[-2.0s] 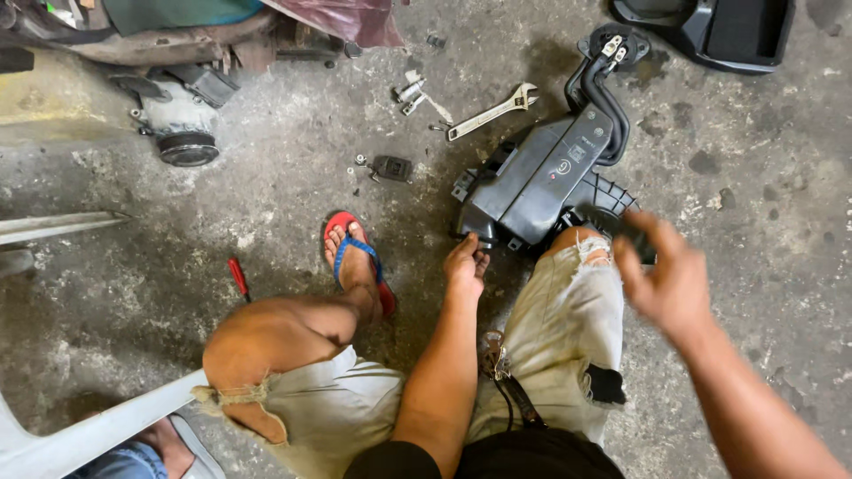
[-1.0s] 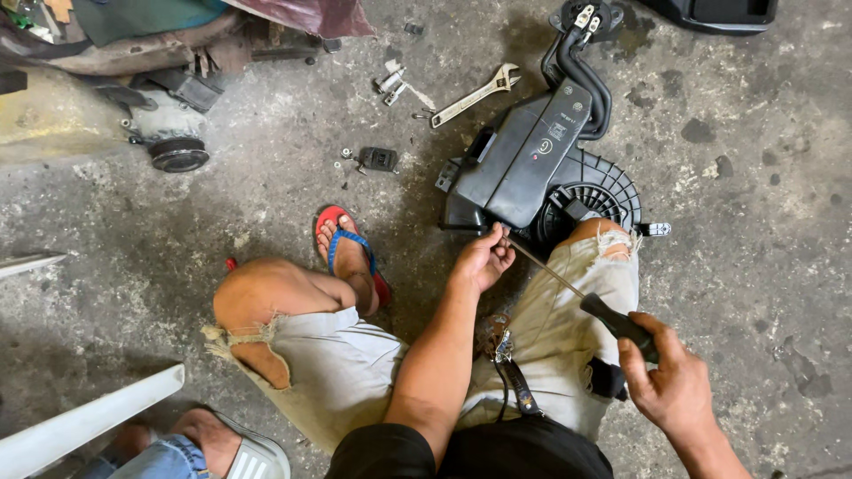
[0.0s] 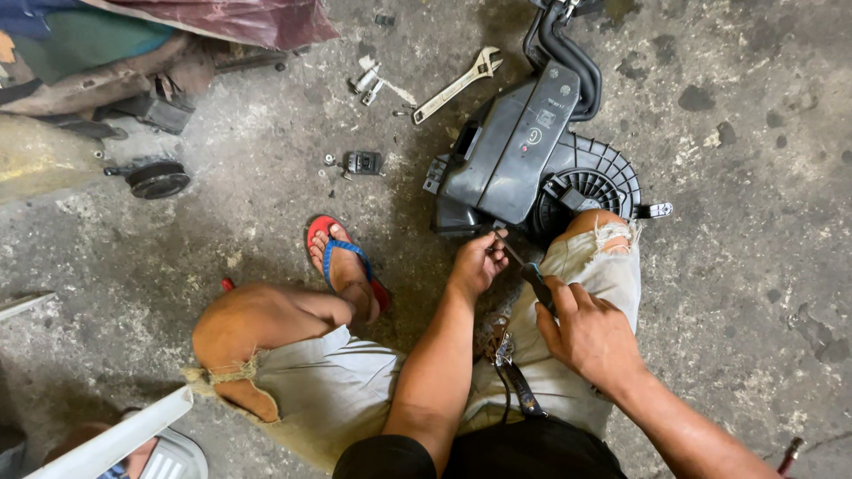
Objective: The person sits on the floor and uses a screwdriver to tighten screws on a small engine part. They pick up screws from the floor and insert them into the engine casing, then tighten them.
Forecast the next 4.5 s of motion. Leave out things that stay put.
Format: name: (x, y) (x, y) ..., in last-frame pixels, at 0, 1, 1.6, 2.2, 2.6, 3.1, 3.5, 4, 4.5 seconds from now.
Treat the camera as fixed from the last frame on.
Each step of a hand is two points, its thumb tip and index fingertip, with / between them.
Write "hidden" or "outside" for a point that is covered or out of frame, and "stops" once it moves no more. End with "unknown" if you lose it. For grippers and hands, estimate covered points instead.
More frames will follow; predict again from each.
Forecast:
black-handled screwdriver: (531, 274) (544, 284) (549, 272) (522, 253) (534, 253) (503, 266) (498, 259) (500, 242) (526, 171)
small metal screw: hidden hidden hidden (491, 204) (506, 209) (511, 213) (510, 211) (512, 209) hidden
left hand: (493, 234)/(504, 234) (452, 191)/(452, 194) (476, 213)/(471, 210) (483, 196)/(488, 207) (499, 198)/(502, 207) (507, 207)/(512, 211) (511, 207)/(507, 213) (512, 209)/(511, 213) (495, 205)/(499, 206)
right hand: (541, 308)/(553, 278) (559, 327)/(574, 299) (563, 311)/(580, 284) (536, 295)/(552, 266) (556, 284)/(575, 265) (503, 306)/(525, 278) (493, 296)/(518, 269) (495, 271)/(518, 247) (539, 175)/(562, 161)

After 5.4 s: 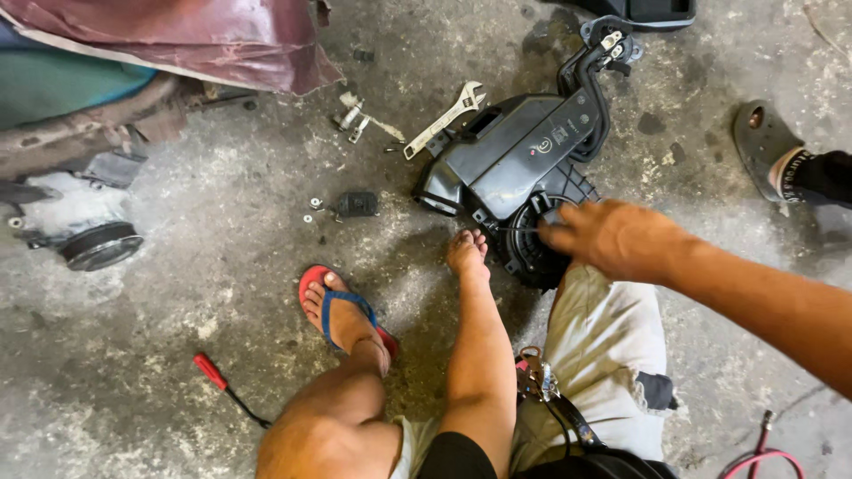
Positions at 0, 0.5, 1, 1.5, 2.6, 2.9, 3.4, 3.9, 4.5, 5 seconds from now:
black-handled screwdriver: (549, 229) (555, 228) (565, 233) (552, 233) (557, 238) (561, 234) (574, 263) (566, 262) (553, 233) (541, 239)
left hand: (467, 230)/(468, 229) (467, 233)/(462, 224) (459, 221)/(458, 222) (462, 223)/(459, 221) (461, 227)/(463, 226) (486, 232)/(489, 236) (512, 239)/(513, 241) (511, 241)/(512, 244) (488, 236)/(490, 233) (454, 228)/(458, 227)
right hand: (570, 253)/(550, 227) (574, 246)/(577, 231) (582, 251)/(580, 220) (575, 248)/(570, 226) (585, 251)/(577, 233) (601, 256)/(597, 230) (635, 304)/(604, 282) (639, 300)/(593, 281) (605, 259)/(561, 226) (574, 263)/(544, 237)

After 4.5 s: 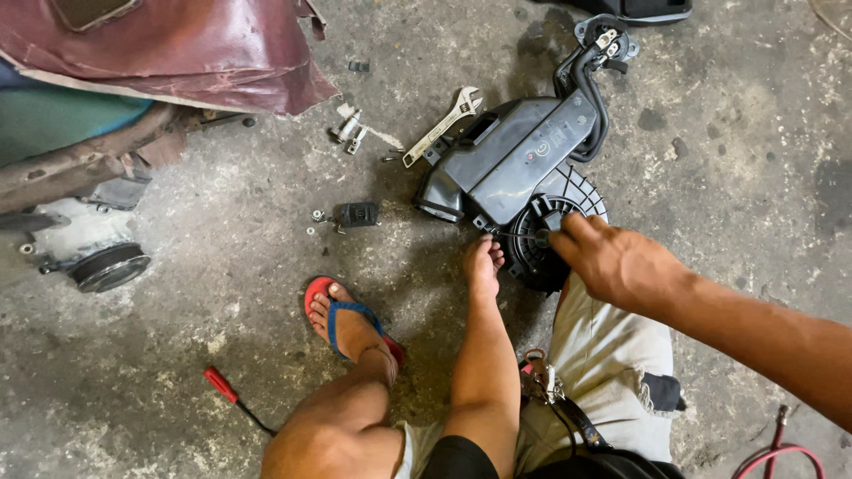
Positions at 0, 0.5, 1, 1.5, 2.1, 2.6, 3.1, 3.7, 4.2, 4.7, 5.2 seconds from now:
black-handled screwdriver: (549, 236) (538, 242) (543, 227) (549, 225) (543, 225) (557, 231) (550, 217) (558, 274) (574, 274) (550, 257) (526, 231)
left hand: (488, 239)/(490, 236) (454, 232)/(458, 232) (461, 229)/(464, 228) (463, 232)/(464, 229) (464, 233)/(464, 229) (465, 234)/(466, 231) (461, 233)/(464, 233) (466, 236)/(471, 241) (464, 223)/(474, 223) (484, 218)/(497, 216) (483, 219)/(495, 217)
right hand: (602, 259)/(556, 228) (572, 265)/(541, 240) (562, 242)/(563, 232) (553, 225)/(566, 212) (548, 234)/(561, 213) (565, 236)/(579, 225) (546, 217)/(554, 207) (573, 294)/(574, 274) (592, 296)/(596, 277) (560, 285)/(565, 261) (543, 254)/(544, 242)

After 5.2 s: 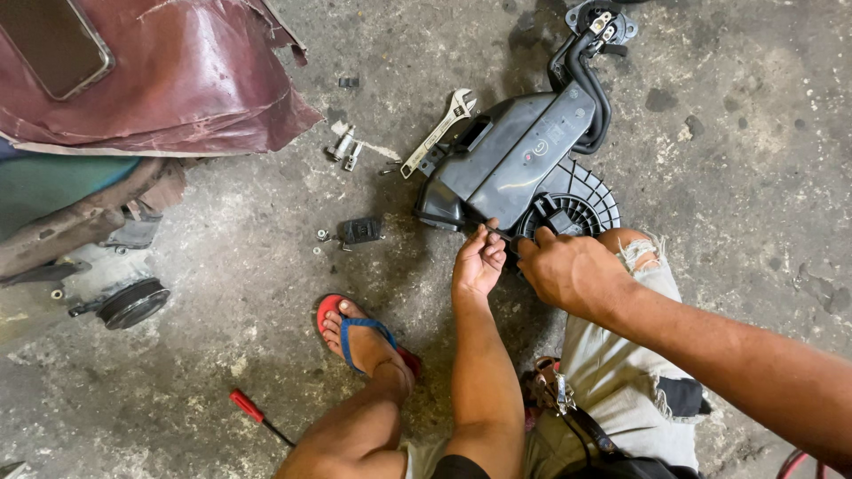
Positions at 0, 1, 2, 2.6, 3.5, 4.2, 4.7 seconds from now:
black-handled screwdriver: (516, 243) (469, 220) (465, 207) (457, 200) hidden hidden hidden
left hand: (480, 226)/(494, 222) (473, 235)/(479, 240) (423, 237)/(428, 235) (429, 234)/(433, 233) (429, 226)/(434, 224) (431, 224)/(431, 218) (430, 223)/(432, 217)
right hand: (535, 267)/(536, 254) (482, 238)/(472, 200) (469, 213)/(471, 174) (465, 207)/(486, 185) (469, 226)/(472, 215) (477, 225)/(474, 211) (482, 233)/(479, 222)

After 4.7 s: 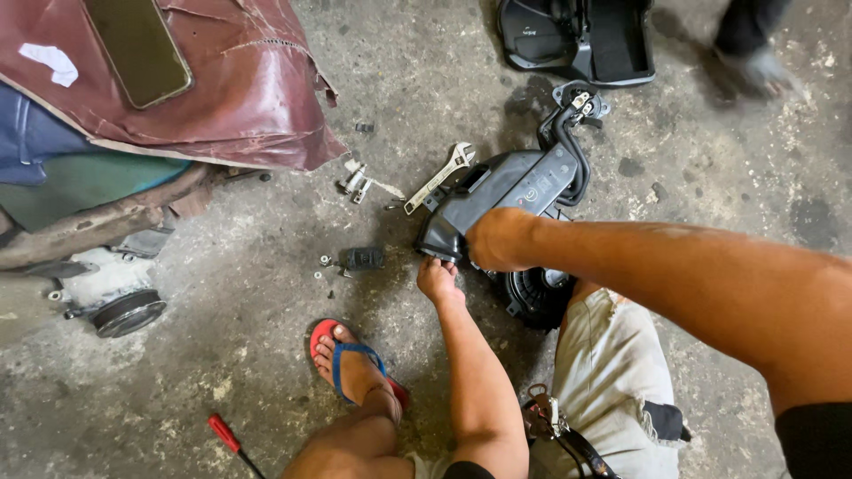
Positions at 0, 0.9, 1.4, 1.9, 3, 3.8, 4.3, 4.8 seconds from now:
black-handled screwdriver: hidden hidden hidden hidden hidden (655, 238) (622, 307) (623, 326)
black plastic blower housing with pipes: (526, 204) (526, 204) (526, 204) (526, 204) (526, 204) (535, 215) (562, 209) (562, 209)
left hand: (436, 254)/(438, 249) (432, 252)/(435, 246) (431, 251)/(438, 246) (434, 254)/(440, 250) (441, 254)/(438, 248) (416, 196)/(417, 188) (485, 242)/(489, 250) (468, 256)/(472, 261)
right hand: (495, 255)/(492, 246) (497, 248)/(493, 238) (492, 245)/(492, 237) (490, 234)/(488, 224) (488, 245)/(472, 227) (670, 248)/(673, 239) (641, 323)/(635, 310) (641, 344)/(632, 331)

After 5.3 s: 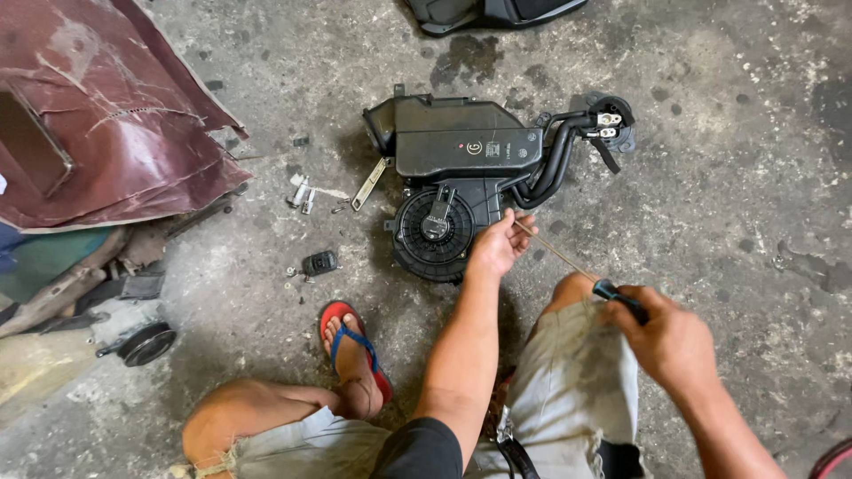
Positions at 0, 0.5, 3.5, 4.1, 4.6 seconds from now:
black-handled screwdriver: (603, 289) (548, 248) hidden (565, 165) (556, 181)
left hand: (508, 212)/(521, 217) (507, 208)/(518, 209) (319, 281)/(319, 275) (316, 271)/(314, 270) (324, 270)/(328, 268)
right hand: (614, 309)/(624, 295) (549, 262)/(563, 257) (539, 172)/(536, 144) (569, 157)/(565, 129) (568, 180)/(563, 160)

